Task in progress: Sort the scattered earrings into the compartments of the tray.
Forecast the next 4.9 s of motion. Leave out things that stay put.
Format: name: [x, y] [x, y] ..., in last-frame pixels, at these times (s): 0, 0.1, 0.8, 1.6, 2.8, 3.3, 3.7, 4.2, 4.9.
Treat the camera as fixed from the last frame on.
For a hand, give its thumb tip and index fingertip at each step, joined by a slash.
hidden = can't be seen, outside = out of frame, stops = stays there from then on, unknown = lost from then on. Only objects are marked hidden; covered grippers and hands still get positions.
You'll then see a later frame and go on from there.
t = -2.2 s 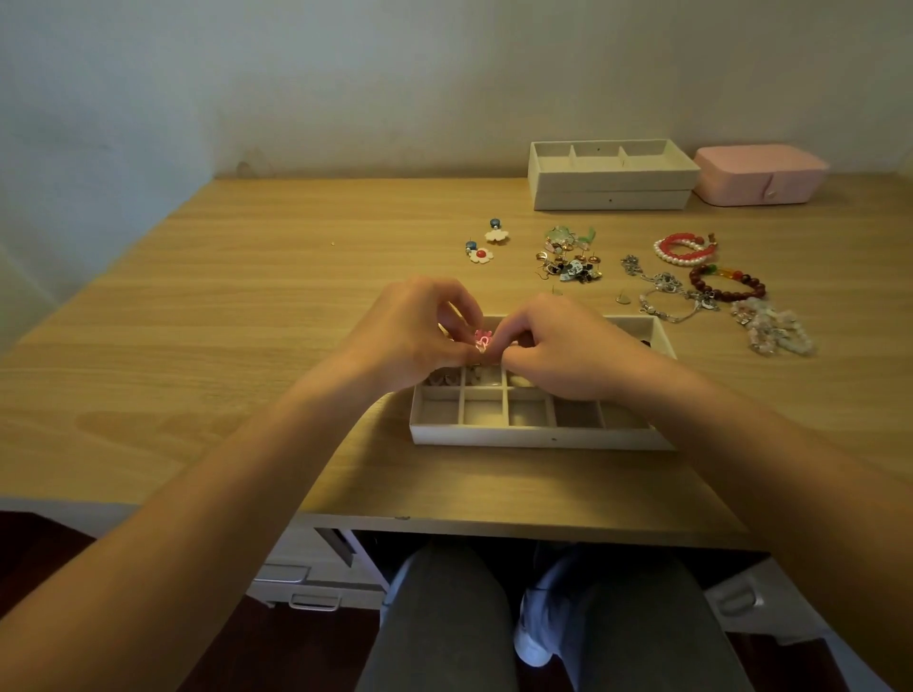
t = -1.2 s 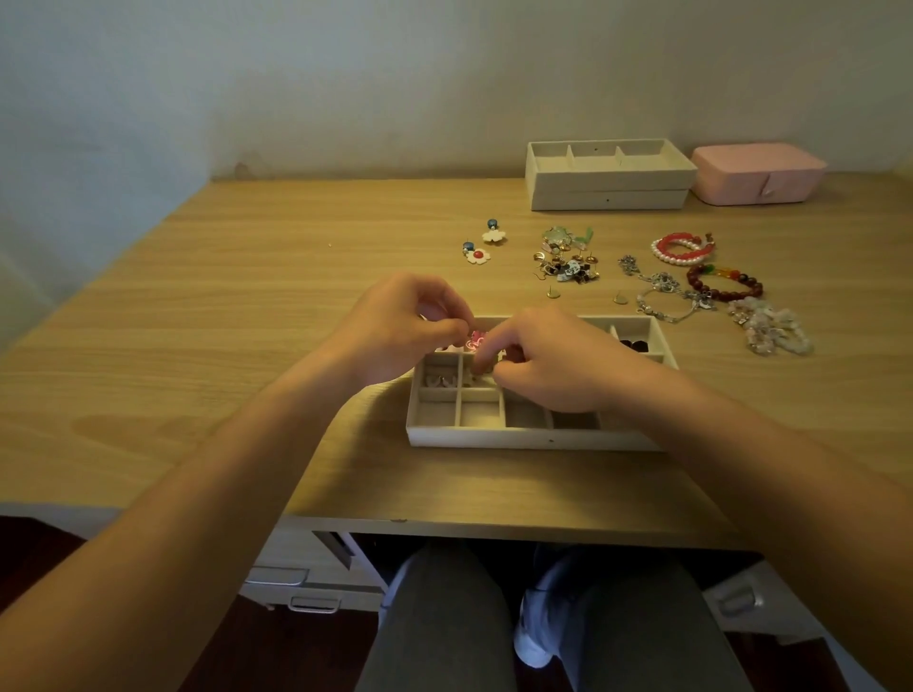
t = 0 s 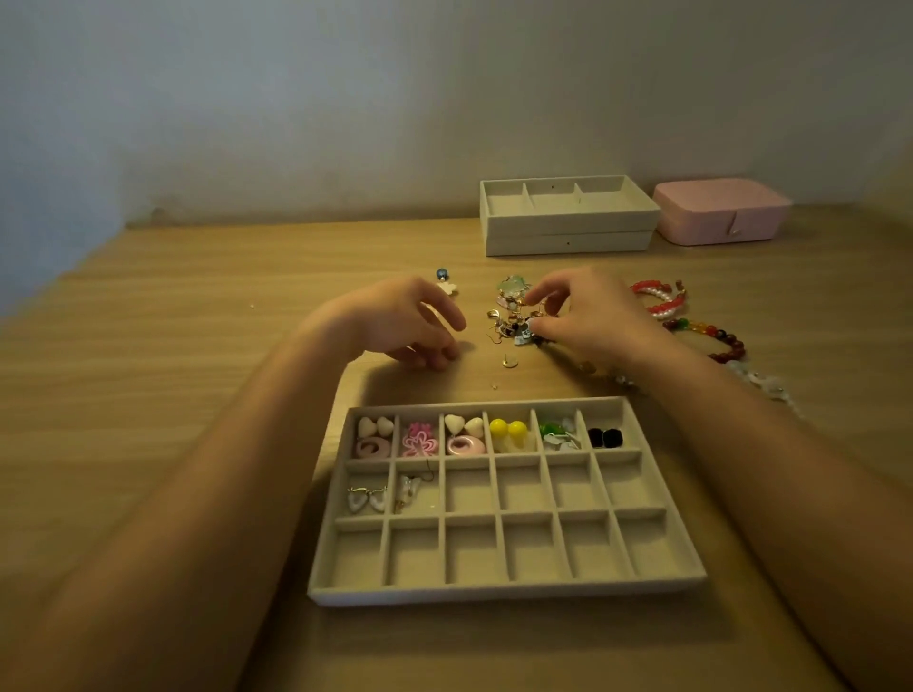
blue-white fan earring with black tassels: [526, 332] [523, 334] [532, 359] [542, 357] [545, 328] [539, 357] stops
blue-white fan earring with black tassels: [518, 337] [514, 332] [535, 369] stops
white daisy earring with red center and blue bead: hidden hidden hidden hidden hidden hidden [424, 313] [446, 334] [446, 334]
pale green dangle earrings: [515, 287] [515, 287] [515, 287] [515, 287] [515, 287] [515, 287] [515, 287] [520, 283] [527, 305]
gold dangle earring: [496, 322] [496, 322] [496, 322] [496, 322] [503, 361] [510, 377] stops
left hand: [445, 342]/[461, 330] [440, 339]/[451, 332] [454, 348]/[463, 327] [477, 342]/[486, 338] [490, 353]/[506, 343] [439, 308]/[449, 298] [420, 319]/[420, 281] [420, 313]/[426, 286] [463, 297]/[476, 284]
right hand: [525, 316]/[519, 300] [516, 334]/[511, 314] [558, 315]/[545, 297] [530, 354]/[522, 336] [548, 319]/[536, 298] [587, 292]/[561, 281] [563, 304]/[534, 270] [550, 292]/[522, 275] [536, 315]/[515, 296]

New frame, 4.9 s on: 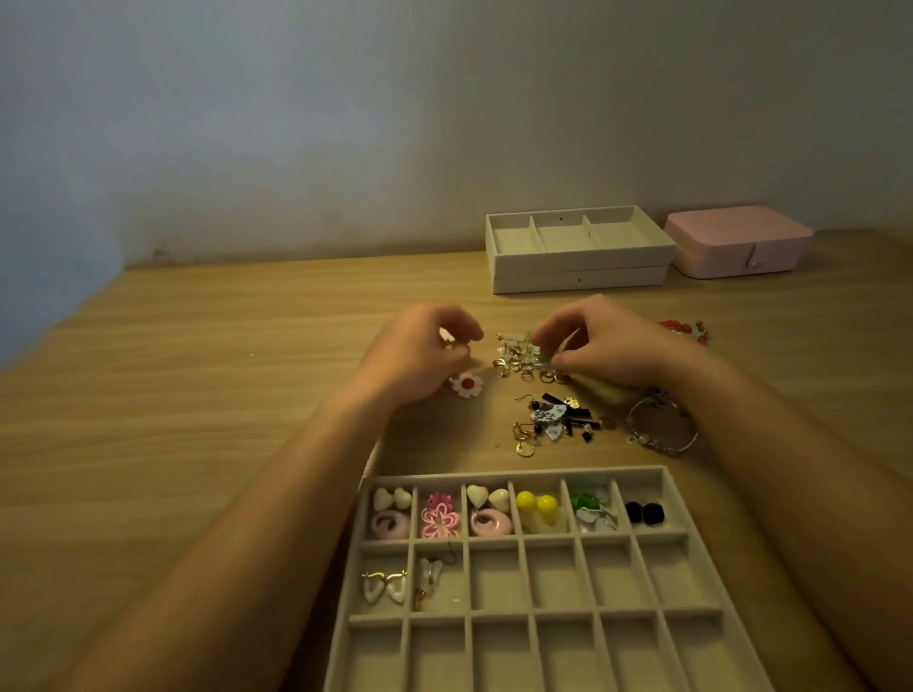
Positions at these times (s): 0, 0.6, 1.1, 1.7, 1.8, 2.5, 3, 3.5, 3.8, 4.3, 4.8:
pale bead dangle earring: [511, 341] [511, 341] [504, 335] [472, 318] [450, 345] [370, 543] [368, 581] [357, 643] [408, 641] [378, 581] [432, 590]
pale green dangle earrings: [539, 354] [557, 366] stops
left hand: [471, 346]/[485, 332] [473, 367]/[477, 362] [471, 367]/[473, 354] [467, 324]/[474, 309] [446, 348]/[451, 333] [349, 496]/[365, 467] [351, 496]/[371, 485] [401, 464]/[407, 463] [400, 443]/[410, 427] [399, 504]/[422, 459] [414, 577]/[423, 565]
right hand: [550, 363]/[526, 343] [535, 326]/[523, 329] [499, 336]/[501, 335] [476, 302]/[471, 288] [477, 323]/[467, 307] [452, 487]/[436, 466] [443, 507]/[429, 509] [422, 508]/[410, 481] [402, 479]/[394, 458] [423, 436]/[421, 423] [462, 489]/[463, 472]

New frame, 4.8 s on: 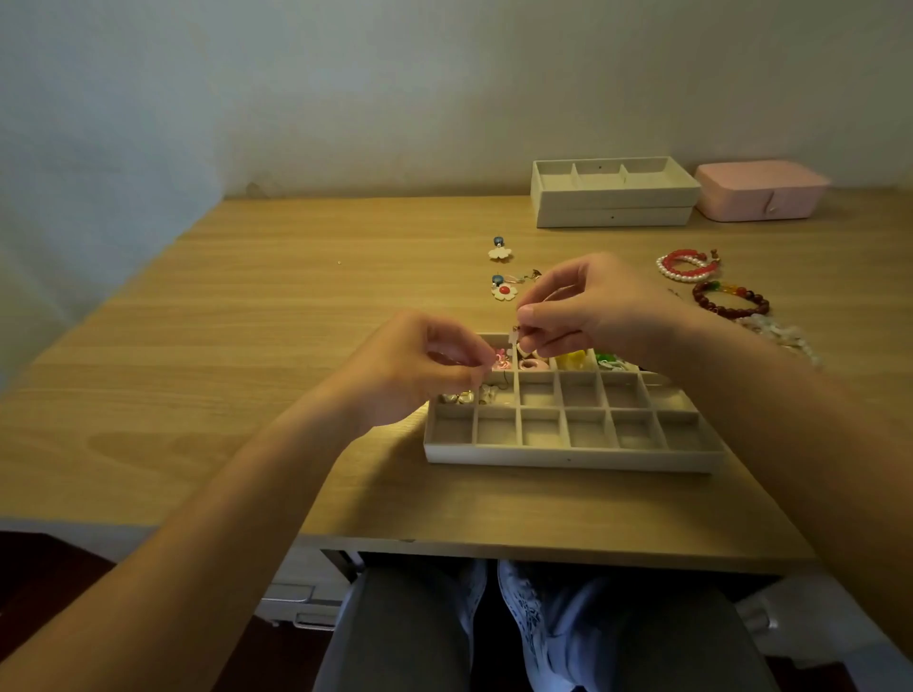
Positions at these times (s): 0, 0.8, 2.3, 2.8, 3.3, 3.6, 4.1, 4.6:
pale bead dangle earring: [509, 342] [502, 376] [508, 378] [503, 388] stops
left hand: [482, 382]/[491, 367] [472, 386]/[490, 366] [477, 384]/[502, 342] [471, 384]/[491, 375] [477, 376]/[491, 369] [470, 384]/[494, 380] [459, 376]/[487, 359] [458, 382]/[487, 370]
right hand: [520, 322]/[519, 317] [512, 368]/[500, 357] [511, 359]/[503, 340] [505, 384]/[494, 361] [494, 387]/[492, 362] [503, 366]/[499, 353] [540, 358]/[498, 360] [524, 359]/[490, 363]

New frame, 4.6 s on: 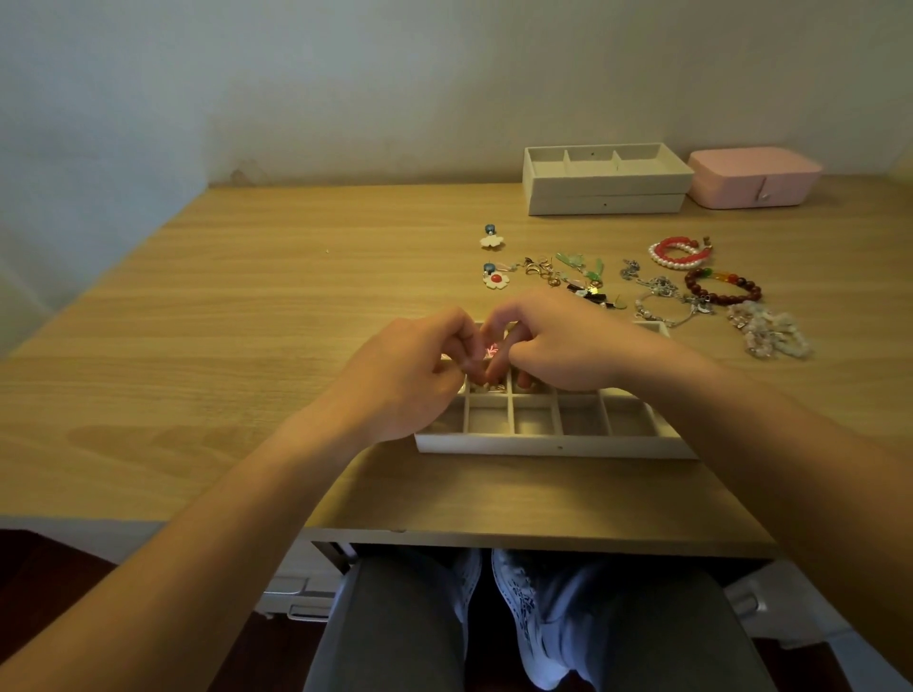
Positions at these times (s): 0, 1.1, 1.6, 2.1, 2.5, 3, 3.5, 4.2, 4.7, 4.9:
blue-white fan earring with black tassels: [585, 293] [585, 293] [585, 293] [575, 284] [586, 277] [571, 216] [576, 218] [574, 224] [562, 233] [566, 234]
left hand: [449, 371]/[478, 359] [480, 319]/[482, 318] [534, 250]/[540, 254] [518, 251]/[530, 249] [518, 254]/[531, 252] [550, 260]/[562, 241] [541, 245]/[550, 248] [547, 251]/[560, 265] [541, 231]/[557, 243] [543, 246]/[549, 253]
right hand: [515, 348]/[481, 352] [562, 305]/[549, 312] [571, 290]/[568, 278] [553, 296]/[555, 293] [573, 266]/[564, 255] [566, 238]/[563, 215] [568, 248]/[569, 224] [576, 238]/[573, 223] [562, 257]/[559, 215] [565, 255]/[559, 214]

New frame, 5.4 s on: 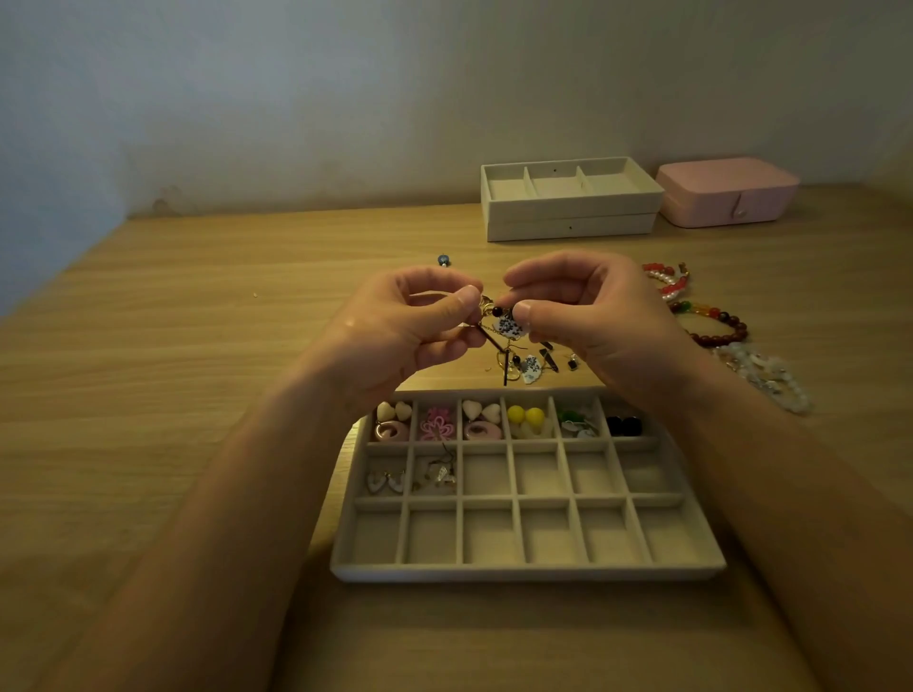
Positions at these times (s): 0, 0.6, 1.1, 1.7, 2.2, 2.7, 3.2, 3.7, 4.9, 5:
blue-white fan earring with black tassels: [509, 325] [519, 304] [509, 305] [505, 310] [513, 319] [528, 323] [494, 310] [486, 325] [514, 320] [509, 333]
left hand: [478, 301]/[485, 293] [492, 327]/[505, 303] [502, 322]/[510, 316] [498, 321]/[496, 317] [496, 320]/[502, 330] [498, 325]/[507, 324] [468, 275]/[457, 252] [495, 261]/[507, 242] [484, 374]/[499, 362] [473, 391]/[492, 382]
right hand: [516, 311]/[507, 279] [526, 290]/[515, 262] [531, 292]/[527, 266] [518, 295]/[527, 272] [518, 297]/[516, 272] [512, 309]/[501, 292] [506, 325]/[492, 305] [469, 299]/[468, 281] [551, 249]/[534, 263] [547, 276]/[523, 289]

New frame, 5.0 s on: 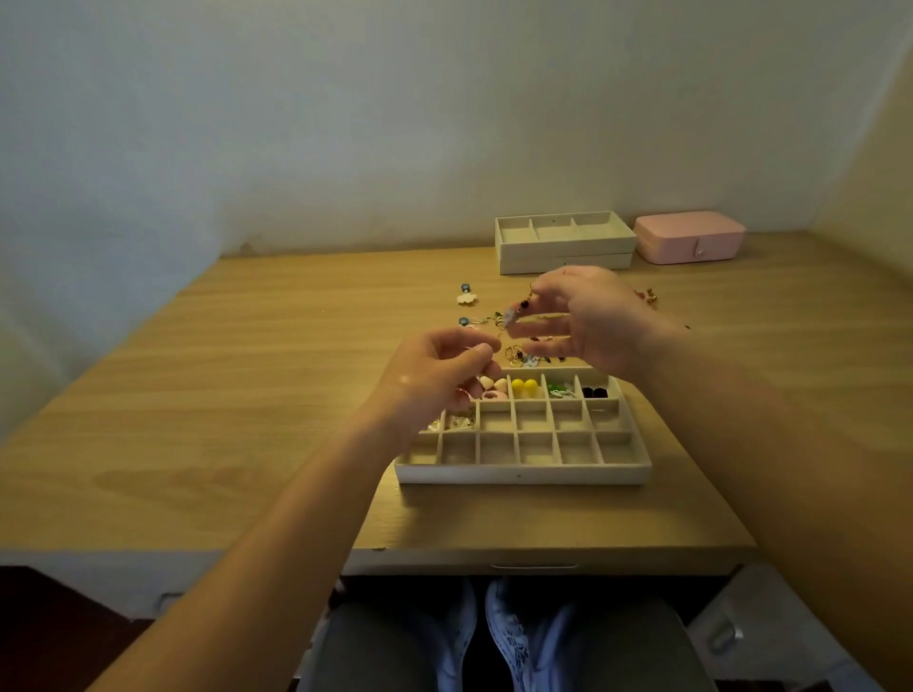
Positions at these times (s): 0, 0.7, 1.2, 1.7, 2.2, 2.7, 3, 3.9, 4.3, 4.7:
blue-white fan earring with black tassels: [511, 318] [514, 381] [512, 372] [509, 393] [501, 405] [494, 420] [494, 417] [499, 411] [502, 421] [487, 418]
left hand: [488, 354]/[500, 349] [495, 395]/[513, 391] [466, 384]/[493, 376] [494, 413]/[508, 407] [483, 433]/[483, 407] [472, 400]/[470, 375] [477, 414]/[472, 388] [495, 424]/[475, 415] [488, 424]/[465, 409] [479, 396]/[459, 398]
right hand: [534, 283]/[520, 292] [511, 381]/[509, 350] [513, 365]/[510, 348] [506, 388]/[493, 367] [501, 403]/[487, 379] [489, 413]/[475, 384] [487, 412]/[473, 382] [495, 401]/[477, 367] [489, 420]/[472, 376] [488, 416]/[469, 385]

